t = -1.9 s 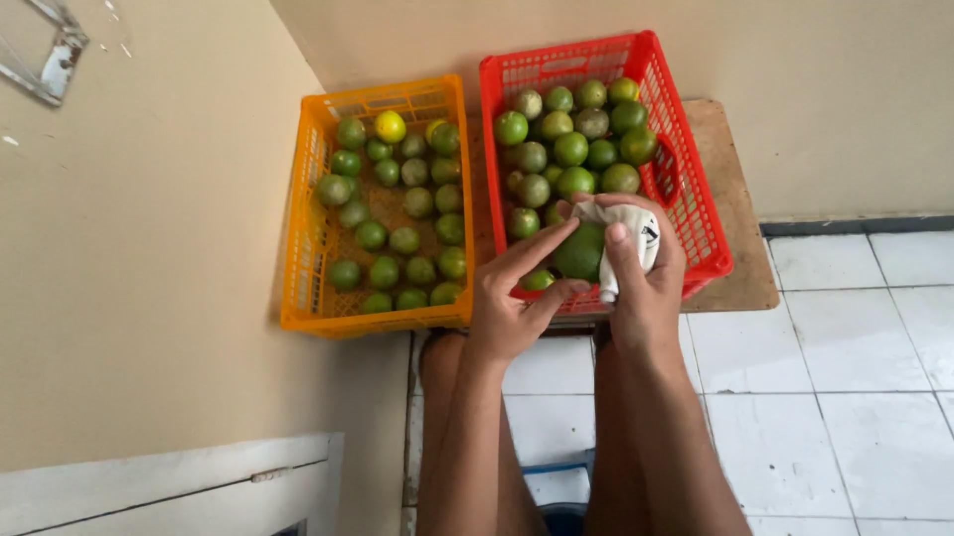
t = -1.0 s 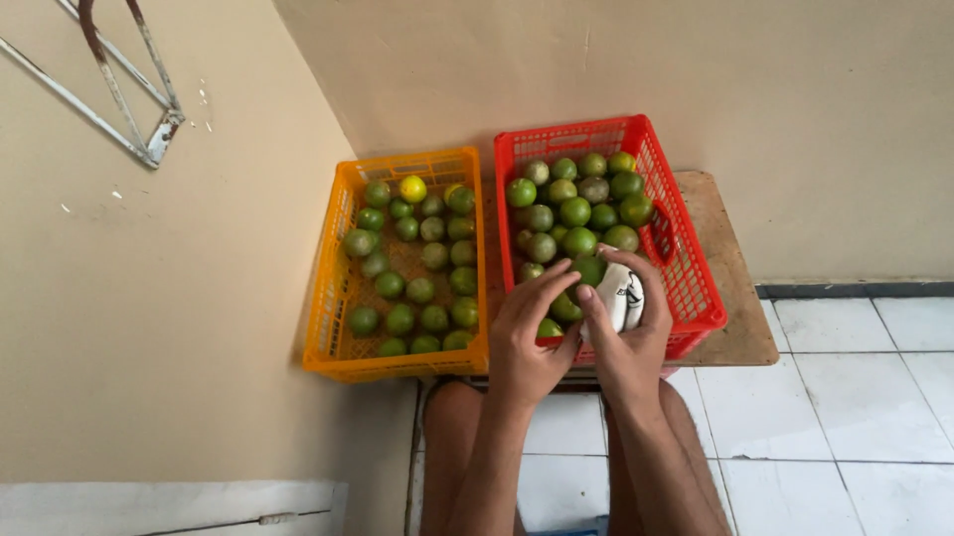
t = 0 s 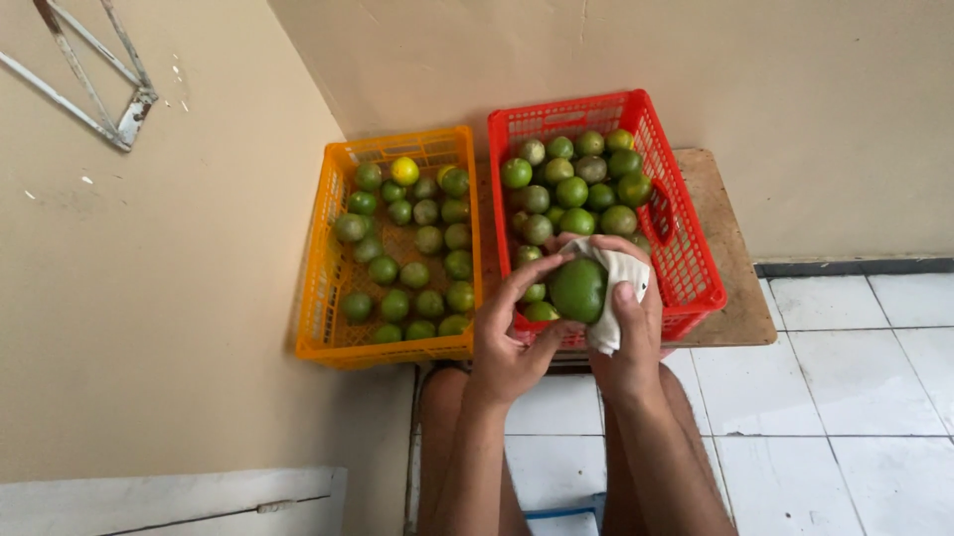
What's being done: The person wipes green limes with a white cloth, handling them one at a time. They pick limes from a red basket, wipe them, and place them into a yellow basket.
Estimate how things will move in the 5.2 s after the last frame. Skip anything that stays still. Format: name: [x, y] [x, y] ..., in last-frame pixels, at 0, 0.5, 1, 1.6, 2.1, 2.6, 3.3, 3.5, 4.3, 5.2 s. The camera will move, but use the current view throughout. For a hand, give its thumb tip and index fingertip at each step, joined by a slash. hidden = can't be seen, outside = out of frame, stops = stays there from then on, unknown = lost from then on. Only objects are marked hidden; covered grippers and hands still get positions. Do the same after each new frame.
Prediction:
white cloth with black lettering: [619, 283] [611, 286] [611, 281] [604, 290] [612, 280] [624, 298] [606, 285] [603, 294] [619, 289] [603, 264]
large green lime: [577, 289] [572, 282] [574, 287] [571, 290] [573, 291] [582, 308] [565, 284] [569, 290] [579, 302] [564, 280]
left hand: [579, 318]/[554, 257] [572, 308]/[563, 249] [582, 315]/[570, 254] [572, 314]/[563, 255] [583, 320]/[569, 253] [591, 340]/[573, 278] [569, 312]/[555, 259] [577, 313]/[572, 257] [589, 333]/[571, 275] [580, 310]/[544, 249]
right hand: [619, 288]/[590, 239] [591, 280]/[584, 239] [609, 265]/[595, 232] [585, 285]/[581, 244] [591, 276]/[570, 246] [605, 293]/[570, 259] [595, 278]/[578, 244] [579, 281]/[572, 244] [592, 289]/[579, 246] [603, 292]/[599, 233]

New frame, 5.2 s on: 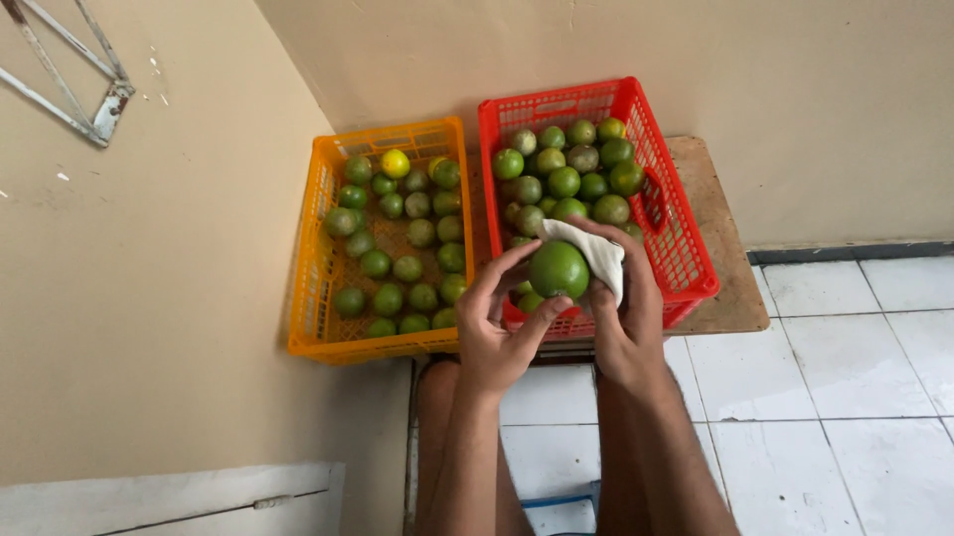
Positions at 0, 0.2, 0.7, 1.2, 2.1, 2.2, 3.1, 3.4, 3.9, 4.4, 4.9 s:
white cloth with black lettering: [596, 253] [599, 249] [591, 246] [573, 253] [621, 226] [626, 227] [597, 254] [590, 246] [593, 271] [604, 278] [589, 286]
large green lime: [558, 270] [554, 267] [533, 263] [524, 258] [538, 264] [539, 266] [552, 269] [558, 269] [567, 289] [577, 304] [565, 282]
left hand: [574, 300]/[537, 239] [568, 295]/[534, 237] [549, 280]/[517, 231] [539, 275]/[508, 228] [555, 287]/[525, 235] [554, 286]/[525, 236] [569, 298]/[537, 241] [577, 297]/[535, 248] [574, 318]/[559, 276] [580, 334]/[567, 287] [579, 303]/[552, 266]
right hand: [597, 282]/[592, 222] [616, 270]/[626, 213] [620, 248]/[608, 216] [575, 275]/[601, 206] [619, 248]/[699, 201] [629, 249]/[669, 210] [614, 286]/[618, 208] [606, 269]/[598, 218] [586, 299]/[573, 253] [613, 302]/[586, 257] [556, 336]/[561, 277]

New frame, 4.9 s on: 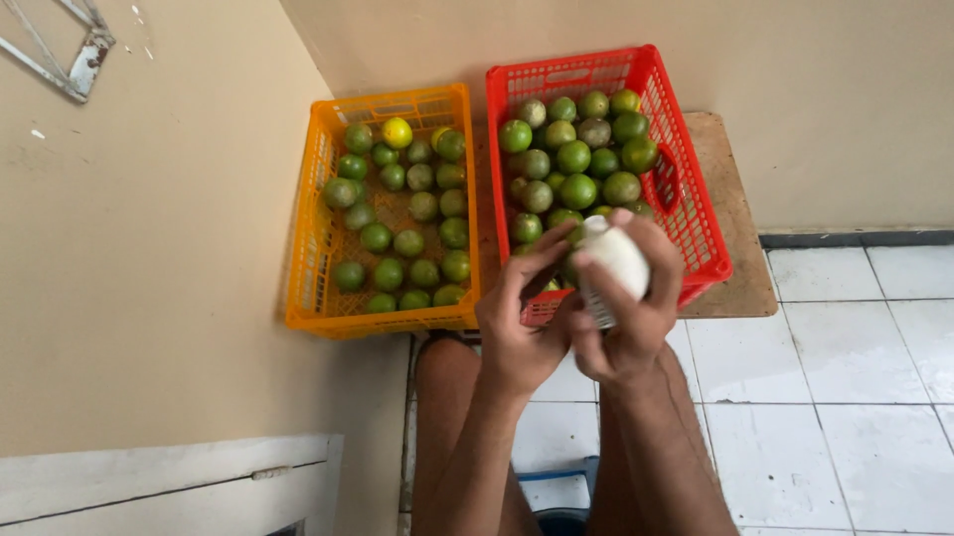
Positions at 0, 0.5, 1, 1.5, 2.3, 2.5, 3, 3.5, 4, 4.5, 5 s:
white cloth with black lettering: [611, 268] [620, 250] [616, 259] [621, 251] [627, 260] [632, 258] [639, 274] [672, 282] [688, 287] [667, 291] [640, 270]
large green lime: [584, 264] [579, 257] [577, 264] [582, 261] [592, 270] [587, 269] [605, 276] [630, 300] [639, 305] [625, 300] [599, 293]
left hand: [597, 286]/[570, 245] [598, 289]/[559, 239] [592, 293]/[575, 229] [593, 288]/[570, 219] [603, 294]/[579, 243] [598, 290]/[576, 249] [621, 306]/[591, 241] [636, 331]/[616, 266] [646, 344]/[623, 264] [640, 337]/[620, 263] [630, 335]/[577, 242]
right hand: [574, 320]/[580, 258] [620, 304]/[603, 233] [618, 307]/[596, 247] [620, 291]/[606, 236] [608, 307]/[601, 250] [614, 302]/[610, 248] [639, 322]/[612, 263] [692, 334]/[652, 271] [700, 323]/[669, 275] [667, 341]/[645, 281] [632, 306]/[635, 250]

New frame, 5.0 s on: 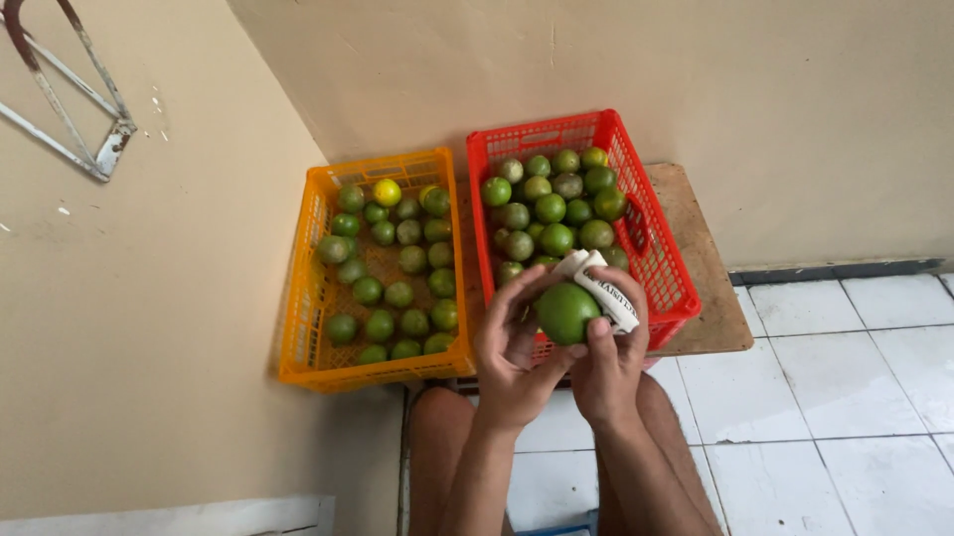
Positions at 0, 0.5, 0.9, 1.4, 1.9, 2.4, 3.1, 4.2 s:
white cloth with black lettering: [601, 290] [590, 326] [592, 331] [566, 334] [597, 303] [586, 287] [571, 292] [585, 295]
large green lime: [566, 313] [560, 305] [567, 330] [565, 315] [562, 299] [555, 299] [538, 280] [556, 303]
left hand: [595, 347]/[544, 269] [555, 337]/[549, 278] [551, 356]/[555, 301] [534, 348]/[550, 298] [569, 328]/[546, 274] [558, 313]/[551, 282] [557, 301]/[516, 249] [559, 332]/[540, 274]
right hand: [595, 322]/[596, 274] [546, 369]/[551, 331] [574, 361]/[564, 312] [536, 364]/[524, 336] [600, 358]/[575, 284] [577, 296]/[589, 254] [577, 294]/[563, 256] [583, 312]/[561, 281]

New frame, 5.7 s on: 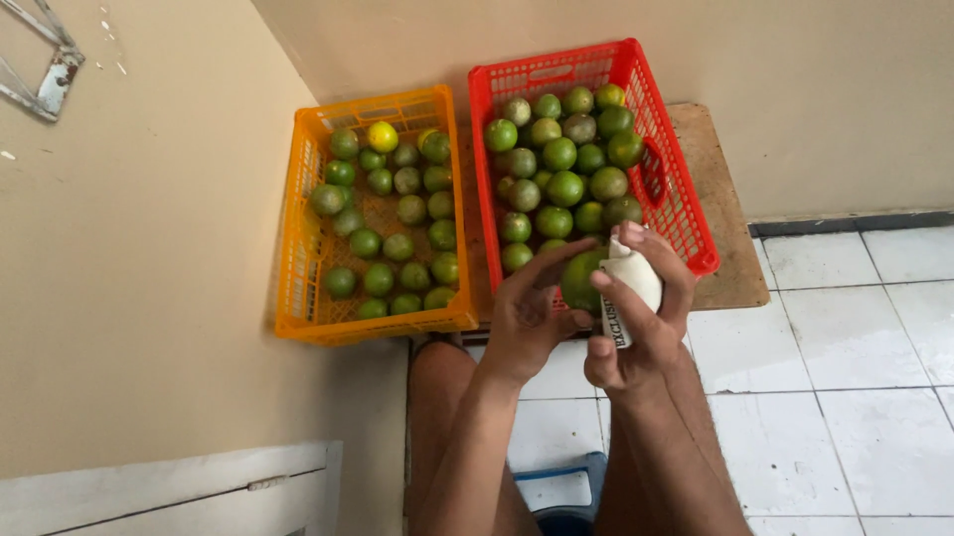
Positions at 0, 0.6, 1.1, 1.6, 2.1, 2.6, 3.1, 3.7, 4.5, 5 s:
white cloth with black lettering: [628, 287] [618, 292] [609, 265] [692, 227] [695, 225] [611, 204] [579, 218] [583, 221] [578, 228] [576, 229]
large green lime: [587, 281] [590, 272] [569, 262] [573, 212] [572, 220] [561, 239] stops
left hand: [604, 317]/[587, 242] [609, 317]/[586, 241] [584, 298]/[563, 236] [573, 236]/[580, 181] [570, 242]/[570, 196] [428, 283]/[402, 257] [399, 279]/[381, 258] [401, 271]/[366, 247] [412, 280]/[368, 259] [402, 273]/[369, 257]
right hand: [592, 347]/[596, 276] [583, 341]/[586, 279] [587, 296]/[578, 251] [707, 237]/[690, 199] [705, 237]/[688, 194] [589, 203]/[591, 177] [571, 222]/[563, 201] [576, 230]/[568, 210] [571, 234]/[564, 212] [567, 235]/[560, 208]

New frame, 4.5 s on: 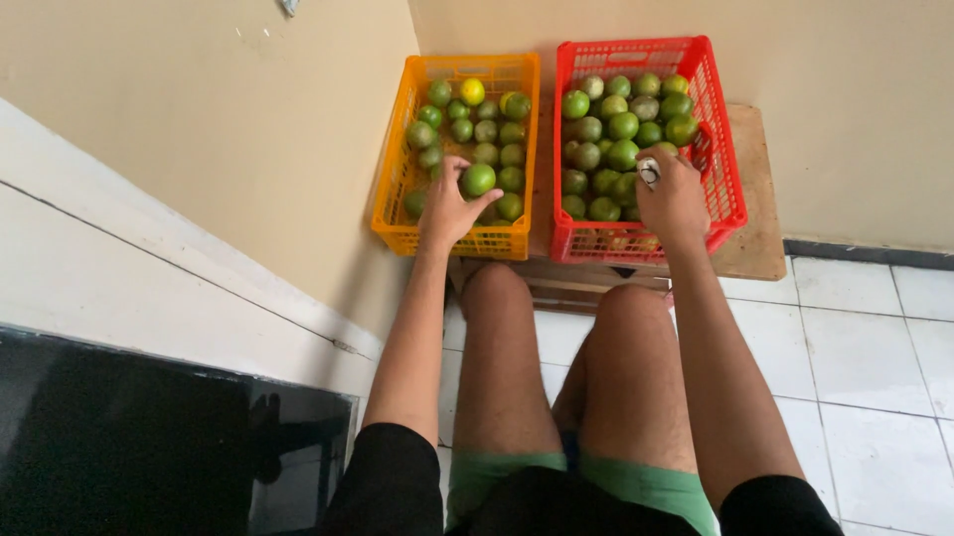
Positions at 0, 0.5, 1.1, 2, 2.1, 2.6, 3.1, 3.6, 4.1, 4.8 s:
white cloth with black lettering: [648, 173] [647, 172] [634, 175] [633, 167] [635, 169] [656, 227] [655, 273] [654, 244] [630, 262] [631, 268]
green lime: [479, 180] [474, 177] [472, 174] [474, 163] [481, 155] [640, 242] [637, 274] [631, 252] [611, 270] [608, 261]
left hand: [501, 191]/[466, 170] [492, 187]/[466, 170] [486, 190]/[465, 171] [486, 176]/[456, 158] [495, 167]/[467, 150] [623, 273]/[626, 229] [624, 301]/[622, 264] [609, 279]/[605, 232] [599, 292]/[600, 270] [597, 290]/[591, 242]
right hand: [641, 178]/[638, 158] [638, 177]/[637, 152] [628, 183]/[622, 157] [630, 177]/[626, 145] [629, 179]/[625, 144] [657, 235]/[634, 215] [658, 291]/[619, 270] [652, 261]/[627, 233] [628, 274]/[591, 262] [611, 279]/[600, 262]

